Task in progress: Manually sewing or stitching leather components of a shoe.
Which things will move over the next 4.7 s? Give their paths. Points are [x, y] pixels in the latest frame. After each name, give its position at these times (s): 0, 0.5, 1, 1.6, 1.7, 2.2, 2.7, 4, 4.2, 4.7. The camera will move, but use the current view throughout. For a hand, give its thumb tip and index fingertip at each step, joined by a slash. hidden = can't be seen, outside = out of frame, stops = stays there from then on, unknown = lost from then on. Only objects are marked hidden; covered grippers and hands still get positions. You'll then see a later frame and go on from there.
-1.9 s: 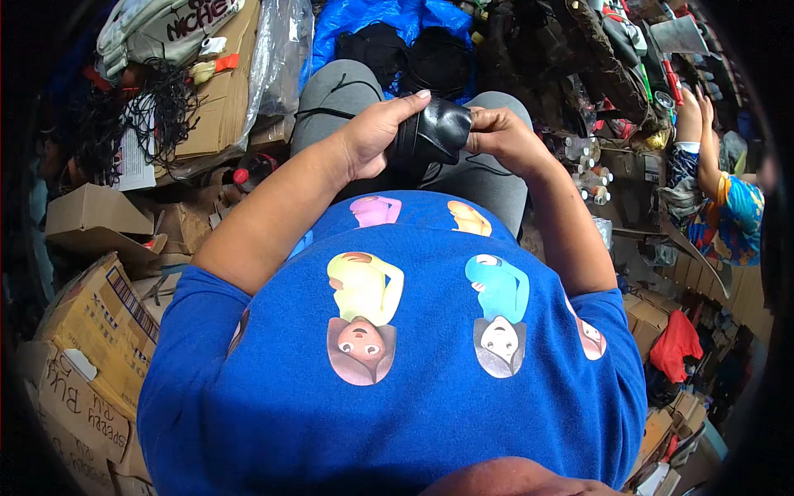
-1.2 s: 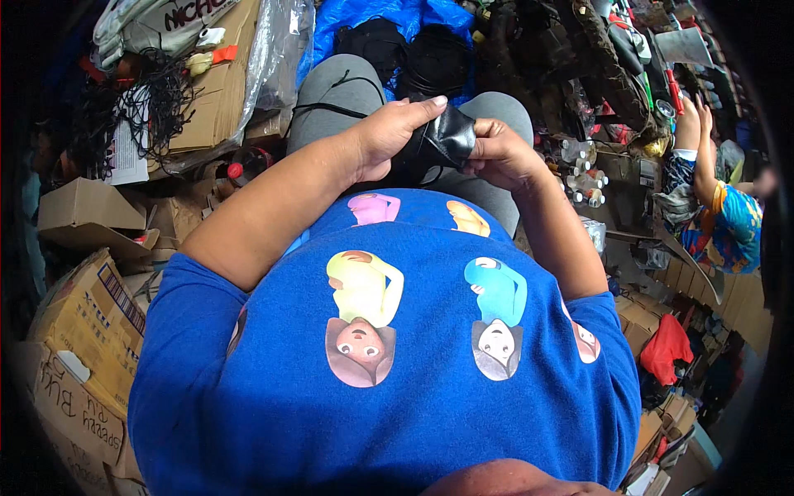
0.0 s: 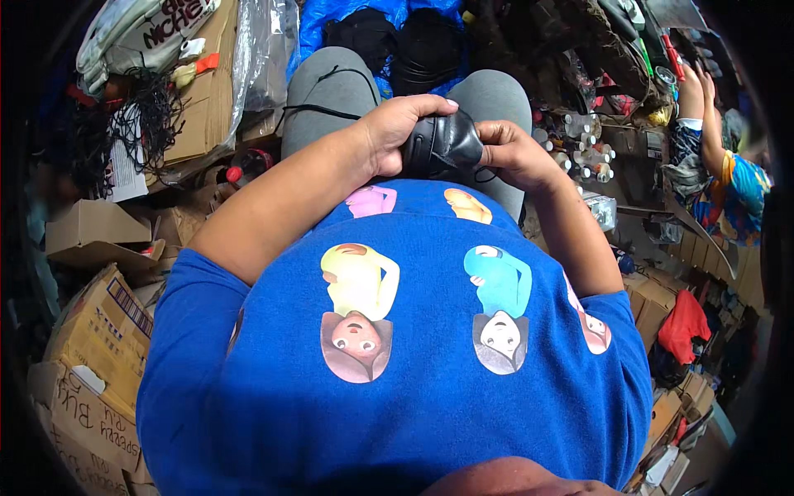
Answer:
black leather shoe upper: [442, 144] [444, 148] [445, 126] [439, 130] [438, 129] [453, 139] [454, 131] [450, 137] stops
left hand: [452, 104]/[461, 120] [459, 111]/[464, 127] [430, 124]/[442, 114] [422, 108]/[442, 106] [424, 108]/[441, 105] [442, 121]/[448, 119] [451, 101]/[450, 111] [455, 106]/[463, 124] [456, 109]/[464, 125] [452, 102]/[462, 119]

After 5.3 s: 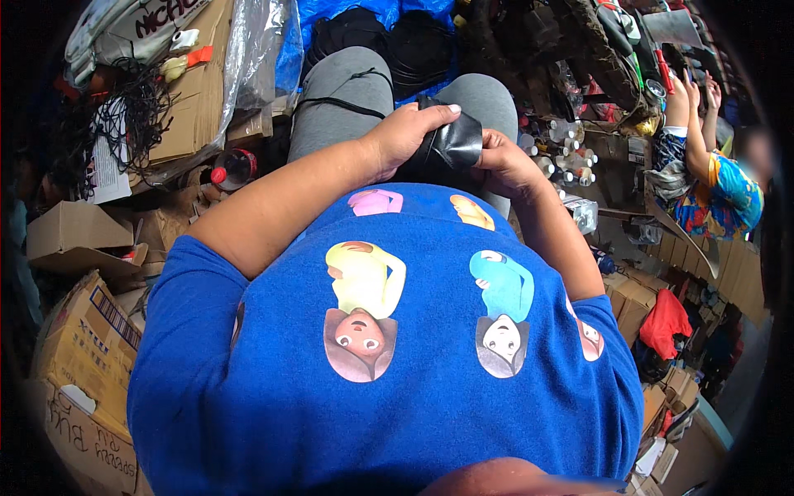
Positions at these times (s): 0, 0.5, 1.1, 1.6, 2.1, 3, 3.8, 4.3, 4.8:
black leather shoe upper: [447, 143] [463, 131] [408, 92] [432, 100] [392, 113] [453, 74] [436, 102] [474, 113] [435, 131]
left hand: [455, 113]/[460, 128] [466, 146]/[480, 132] [396, 132]/[443, 108] [428, 203]/[474, 156] [409, 272]/[433, 208] [483, 126]/[487, 110] [417, 138]/[457, 115] [471, 79]/[501, 96] [415, 114]/[443, 124]
right hand: [464, 154]/[448, 143] [538, 124]/[513, 122] [463, 125]/[469, 130] [498, 173]/[480, 152] [480, 188]/[485, 207] [502, 165]/[518, 143] [486, 229]/[515, 203] [515, 156]/[501, 113] [469, 108]/[461, 118]

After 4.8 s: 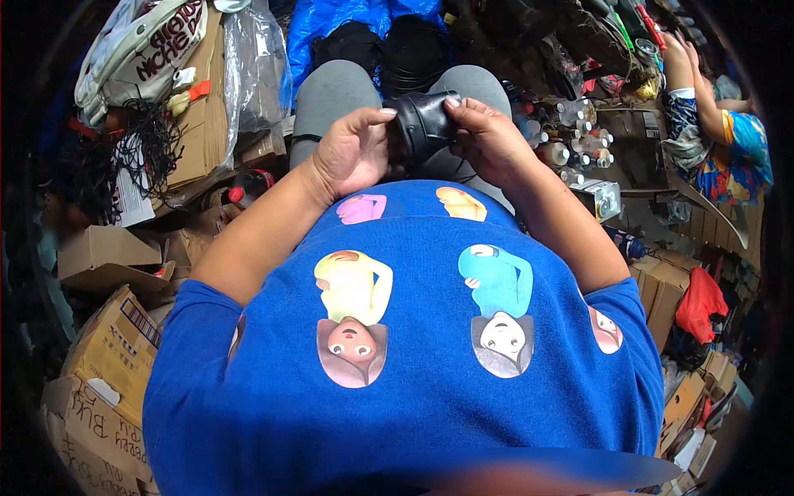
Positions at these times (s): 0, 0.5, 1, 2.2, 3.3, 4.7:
black leather shoe upper: [422, 126] [414, 118] [416, 117] [428, 119] [435, 126] [428, 110]
needle with black thread: [459, 167] [480, 154] [470, 162] [470, 167] [484, 171] [484, 167]
left hand: [397, 113]/[430, 119] [391, 88]/[420, 101] [393, 82]/[420, 99] [411, 79]/[432, 104] [425, 96]/[446, 110] [417, 79]/[439, 92]
right hand: [451, 99]/[446, 110] [471, 122]/[462, 118] [445, 123]/[436, 113] [450, 127]/[437, 121] [458, 135]/[449, 133] [438, 107]/[429, 110]

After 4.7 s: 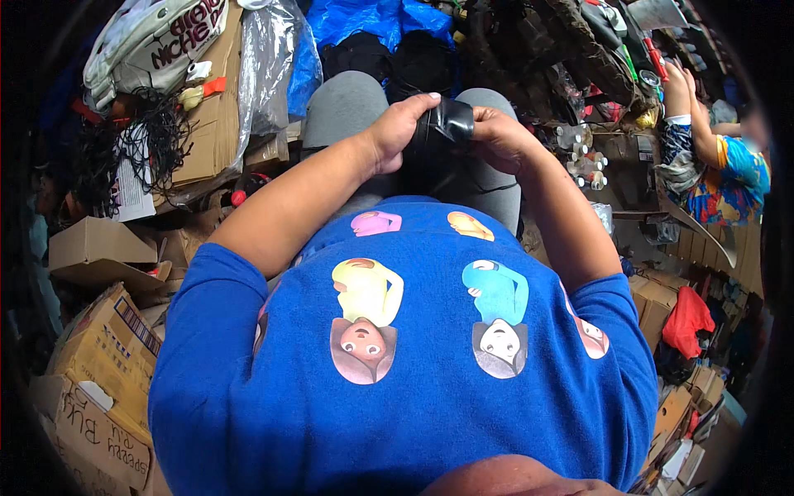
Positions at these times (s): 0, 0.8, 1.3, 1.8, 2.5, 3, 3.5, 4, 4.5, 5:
needle with black thread: [494, 188] [504, 176] [517, 160] [516, 140] [466, 136] [459, 133] [452, 137] [463, 143] [448, 134] [450, 129]
left hand: [434, 97]/[453, 112] [440, 86]/[453, 101] [459, 107]/[466, 119] [461, 135]/[466, 124] [450, 154]/[465, 124] [444, 132]/[443, 122] [438, 131]/[446, 125] [440, 136]/[451, 125] [432, 136]/[436, 127] [419, 121]/[428, 118]
right hand: [452, 127]/[442, 128] [440, 93]/[441, 86] [707, 97]/[688, 80] [738, 164]/[733, 135] [474, 142]/[471, 132] [468, 137]/[463, 131] [460, 144]/[457, 139] [471, 148]/[467, 143] [463, 132]/[473, 128] [448, 115]/[454, 129]

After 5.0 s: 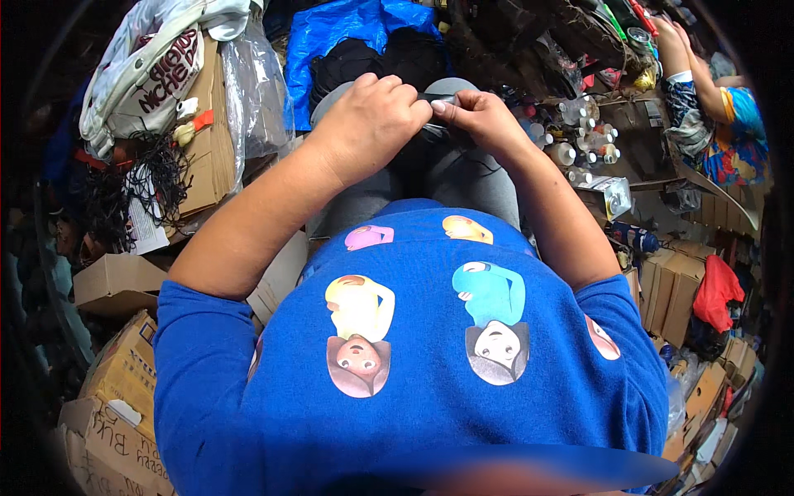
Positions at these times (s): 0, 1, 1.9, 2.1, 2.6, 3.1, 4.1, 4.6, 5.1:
black leather shoe upper: [434, 124] [413, 131] [429, 131] stops
needle with black thread: [434, 124] [415, 137] [483, 135] [480, 135] [477, 141] [471, 141] [491, 158] stops
left hand: [400, 121]/[409, 117] [357, 150]/[359, 148] [172, 159]/[158, 115] [311, 482]/[357, 430] outside outside unknown
right hand: [431, 109]/[442, 122] [429, 122]/[449, 134] [464, 125]/[472, 111] [474, 148]/[479, 122] [472, 149]/[478, 138] [471, 151]/[479, 140] unknown

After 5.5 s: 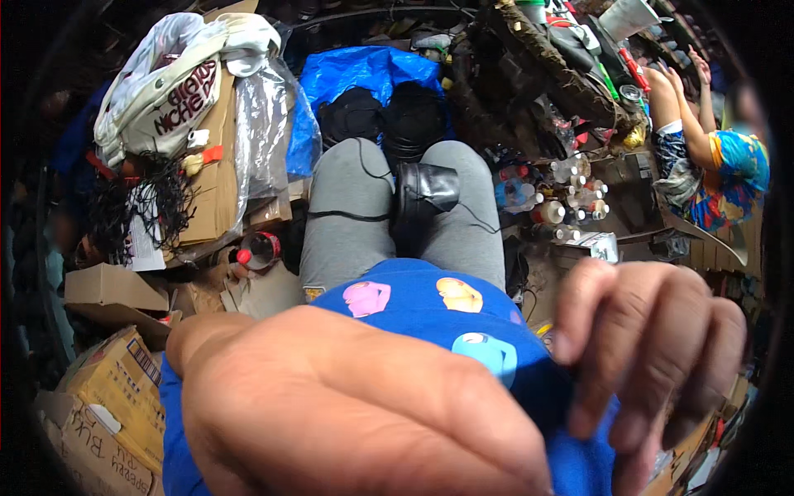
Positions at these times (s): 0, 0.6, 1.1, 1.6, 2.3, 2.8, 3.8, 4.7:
needle with black thread: [480, 221] [480, 221] [527, 204] [551, 195] hidden hidden hidden [488, 211]
left hand: [368, 448]/[453, 392] [134, 477]/outside [420, 166]/[441, 181] [409, 181]/[429, 186] [388, 155]/[411, 170] [395, 154]/[419, 169] [413, 155]/[431, 164] [345, 158]/[350, 170]
right hand: [646, 414]/[640, 376] [659, 327]/[635, 302] [517, 181]/[516, 183] [650, 193]/[644, 185] [434, 198]/[426, 190] [436, 194]/[426, 189] [424, 193]/[418, 189] [557, 245]/[565, 245]

